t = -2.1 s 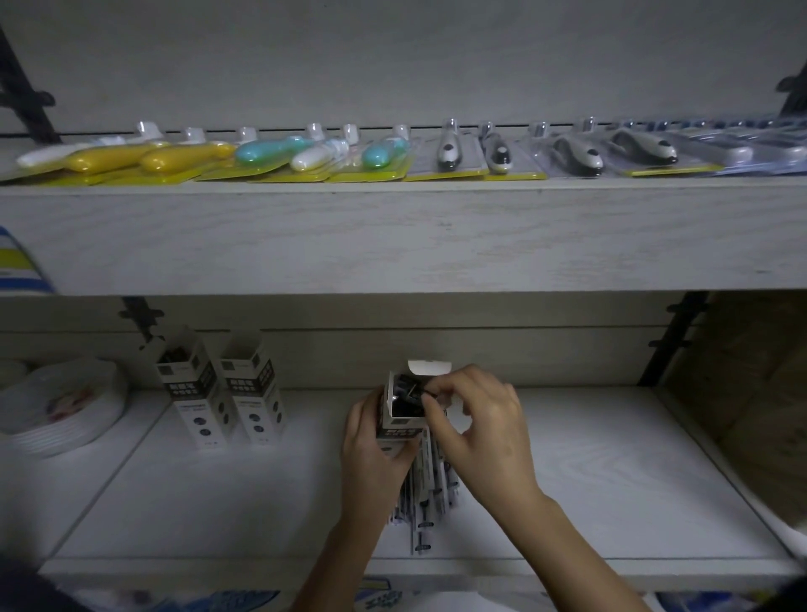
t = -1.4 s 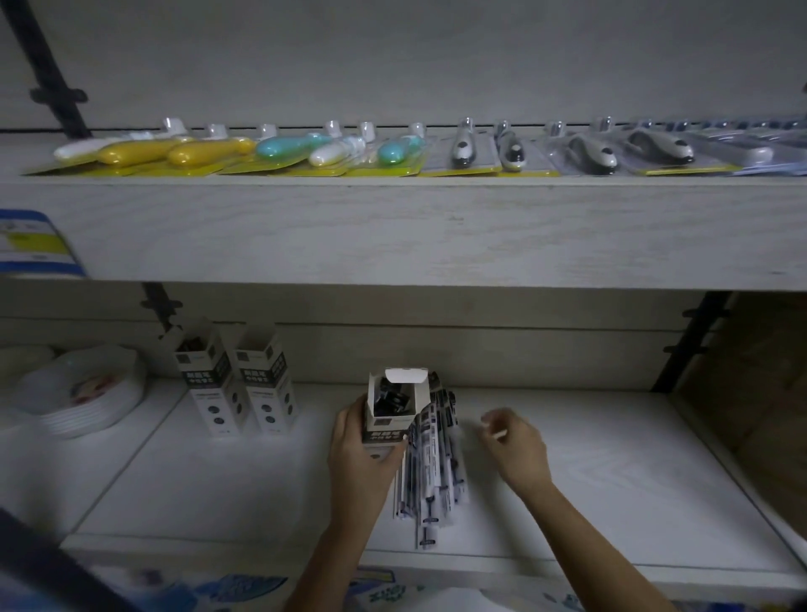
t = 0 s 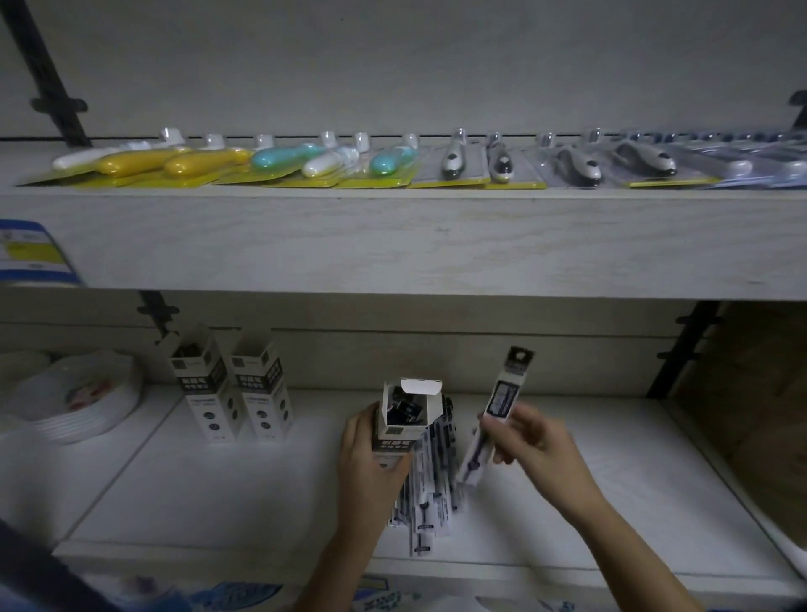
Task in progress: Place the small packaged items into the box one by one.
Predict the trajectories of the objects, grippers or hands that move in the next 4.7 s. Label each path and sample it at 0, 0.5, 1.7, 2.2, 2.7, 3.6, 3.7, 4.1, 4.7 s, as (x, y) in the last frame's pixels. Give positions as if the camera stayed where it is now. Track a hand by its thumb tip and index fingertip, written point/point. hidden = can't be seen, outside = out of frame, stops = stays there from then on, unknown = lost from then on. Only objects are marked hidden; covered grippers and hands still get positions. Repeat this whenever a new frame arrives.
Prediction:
black and white carton: (402, 430) (421, 431) (418, 438) (412, 440) (381, 434) (369, 427) (373, 429) (395, 430) (404, 436)
packaged pen refill: (496, 415) (488, 379) (439, 397) (423, 410) hidden hidden hidden hidden hidden
packaged pen refill: hidden hidden hidden hidden hidden (462, 461) (470, 457) (498, 371) (444, 369)
left hand: (415, 449)/(387, 408) (435, 448)/(408, 408) (433, 458)/(410, 411) (428, 457)/(402, 412) (396, 454)/(367, 409) (383, 449)/(355, 412) (387, 451)/(360, 411) (411, 450)/(380, 409) (425, 449)/(393, 409)
right hand: (485, 421)/(482, 432) (468, 384)/(464, 376) (434, 406)/(448, 413) (428, 406)/(429, 409) (466, 389)/(458, 389) (456, 449)/(462, 452) (467, 443)/(469, 447) (507, 380)/(502, 374) (448, 383)/(448, 380)

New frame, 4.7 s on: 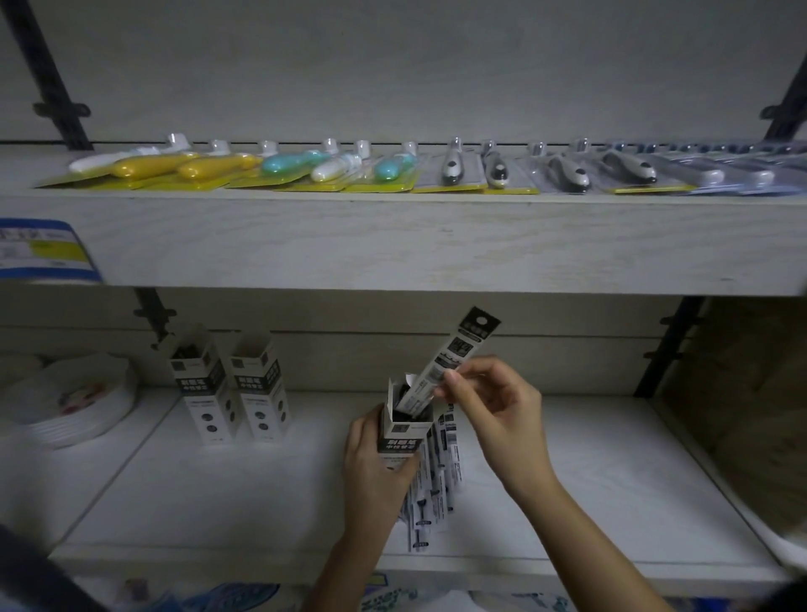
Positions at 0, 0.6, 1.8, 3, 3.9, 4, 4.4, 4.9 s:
black and white carton: (402, 433) (400, 426) (403, 426) (386, 429) (408, 427) stops
packaged pen refill: (444, 365) (411, 388) (412, 398) hidden hidden hidden hidden hidden
packaged pen refill: hidden hidden hidden (473, 442) (470, 393) (463, 391) (435, 379) (426, 380)
left hand: (423, 446)/(392, 407) (420, 438)/(394, 399) (418, 439)/(392, 395) (396, 446)/(370, 403) (422, 440)/(396, 401) stops
right hand: (447, 378)/(448, 375) (421, 398)/(416, 405) (412, 398)/(409, 399) (467, 445)/(470, 437) (451, 400)/(438, 394) (444, 398)/(430, 398) (419, 395)/(429, 426) (420, 383)/(431, 401)

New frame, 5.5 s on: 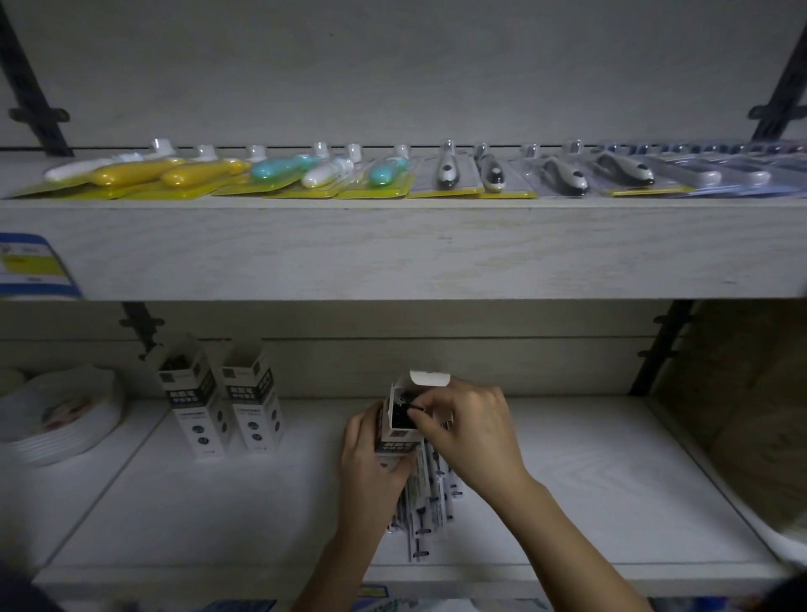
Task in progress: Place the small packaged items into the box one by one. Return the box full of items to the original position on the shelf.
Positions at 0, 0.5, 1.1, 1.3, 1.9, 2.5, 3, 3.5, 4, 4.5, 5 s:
black and white carton: (401, 434) (393, 438) (319, 461) (304, 470) (301, 475) (297, 475) (296, 477) (303, 476) (207, 472) (138, 464) (113, 406)
left hand: (415, 448)/(391, 408) (415, 450)/(383, 416) (340, 491)/(313, 432) (294, 463)/(313, 427) (294, 421)/(310, 408) (284, 412)/(316, 408) (290, 430)/(314, 413) (260, 422)/(285, 401) (130, 476)/(141, 462) (100, 493)/(115, 476) (101, 487)/(116, 475)
right hand: (407, 407)/(407, 409) (415, 389)/(407, 394) (320, 427)/(309, 425) (314, 426)/(306, 422) (312, 423)/(303, 395) (304, 418)/(290, 402) (305, 434)/(294, 416) (294, 483)/(306, 437) (196, 481)/(210, 432) (119, 469)/(143, 423) (92, 405)/(123, 370)

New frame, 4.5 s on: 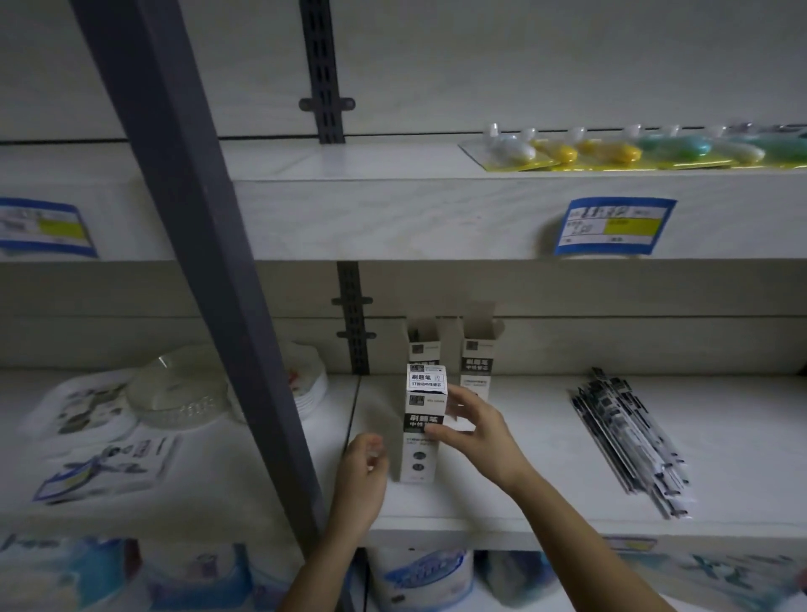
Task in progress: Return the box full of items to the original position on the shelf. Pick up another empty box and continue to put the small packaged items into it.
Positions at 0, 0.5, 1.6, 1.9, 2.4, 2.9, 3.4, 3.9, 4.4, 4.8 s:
black and white carton: (424, 424) (364, 375) stops
black and white carton: (424, 347) (424, 347) (424, 347) (423, 369) (423, 365) (440, 408) (541, 421) (599, 418) (624, 399) (623, 398)
left hand: (381, 451)/(384, 436) (373, 446)/(377, 437) (402, 428)/(401, 408) (432, 393)/(405, 364) (445, 377)/(419, 358) (458, 422)/(428, 386) (562, 438)/(537, 403) (625, 435)/(588, 405) (648, 416)/(612, 386) (642, 413)/(610, 383)
right hand: (430, 426)/(433, 387) (364, 372)/(374, 342) (448, 411)/(442, 385) (490, 432)/(477, 410) (534, 458)/(518, 437) (552, 460)/(539, 437) (689, 449)/(668, 429) (710, 445)/(692, 435) (643, 414)/(647, 421) (663, 410)/(662, 420)

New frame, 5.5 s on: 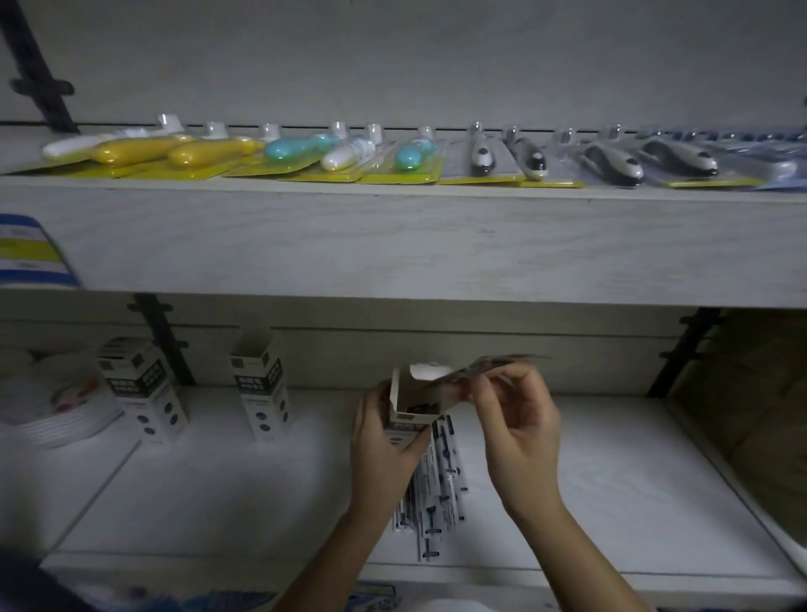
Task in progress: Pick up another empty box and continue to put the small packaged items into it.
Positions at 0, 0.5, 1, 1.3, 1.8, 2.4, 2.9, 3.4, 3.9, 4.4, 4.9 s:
black and white carton: (414, 414) (410, 411) (396, 415) (386, 418) (372, 420) (381, 421) (398, 415) (412, 416) (409, 415) (395, 414) (378, 408)
packaged pen refill: (477, 371) (428, 380) hidden hidden hidden hidden hidden hidden hidden hidden hidden
packaged pen refill: hidden hidden hidden hidden (446, 450) (464, 463) (475, 410) (462, 387) hidden hidden hidden
left hand: (433, 427)/(400, 389) (435, 423)/(402, 381) (418, 429)/(384, 399) (405, 431)/(372, 399) (392, 436)/(361, 401) (399, 438)/(368, 402) (420, 434)/(387, 397) (432, 431)/(405, 389) (431, 423)/(407, 382) (411, 425)/(383, 384) (395, 427)/(364, 392)
right hand: (467, 376)/(471, 373) (445, 384)/(436, 386) (477, 414)/(471, 417) (442, 434)/(449, 432) (423, 436)/(442, 437) (455, 447)/(464, 440) (468, 412)/(471, 415) (451, 390)/(441, 378) (428, 406)/(412, 406) (484, 392)/(464, 383) (445, 425)/(449, 427)

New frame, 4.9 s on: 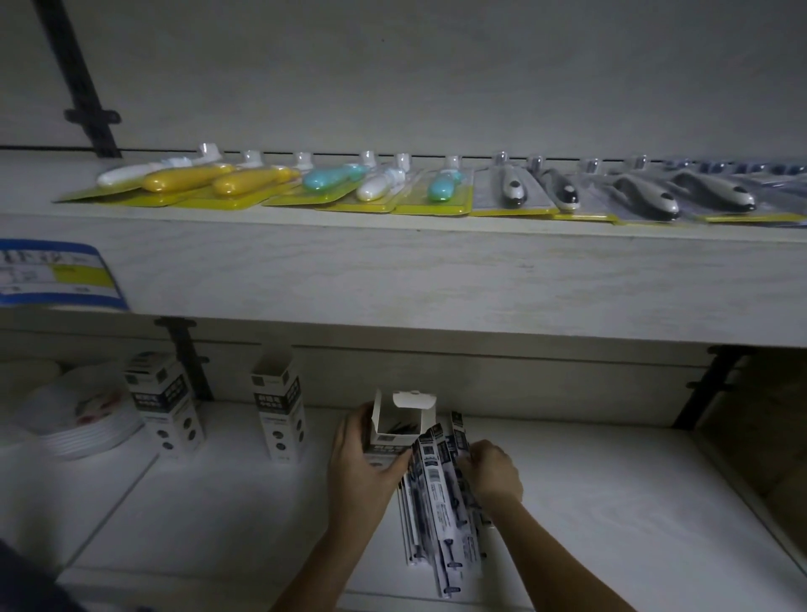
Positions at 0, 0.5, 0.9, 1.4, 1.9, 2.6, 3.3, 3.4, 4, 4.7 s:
black and white carton: (398, 433) (406, 438) (424, 439) (438, 442) (435, 431) (436, 431) (413, 432) (412, 433) (414, 434) (433, 429)
packaged pen refill: (465, 461) (483, 467) (515, 438) (515, 415) (451, 405) hidden hidden hidden hidden hidden
packaged pen refill: hidden hidden hidden hidden hidden hidden hidden hidden (472, 496) (524, 406)
left hand: (413, 451)/(383, 415) (417, 457)/(390, 416) (436, 461)/(406, 419) (455, 459)/(428, 417) (455, 448)/(429, 402) (451, 443)/(421, 399) (429, 452)/(400, 411) (427, 452)/(398, 411) (428, 456)/(398, 410) (447, 450)/(418, 404)
right hand: (462, 450)/(467, 453) (477, 465)/(484, 468) (503, 451)/(505, 465) (480, 417)/(473, 407) (455, 416)/(455, 417) (535, 399)/(513, 398) (451, 465)/(474, 467) (442, 471)/(467, 478) (471, 472)/(474, 470) (542, 390)/(543, 399)

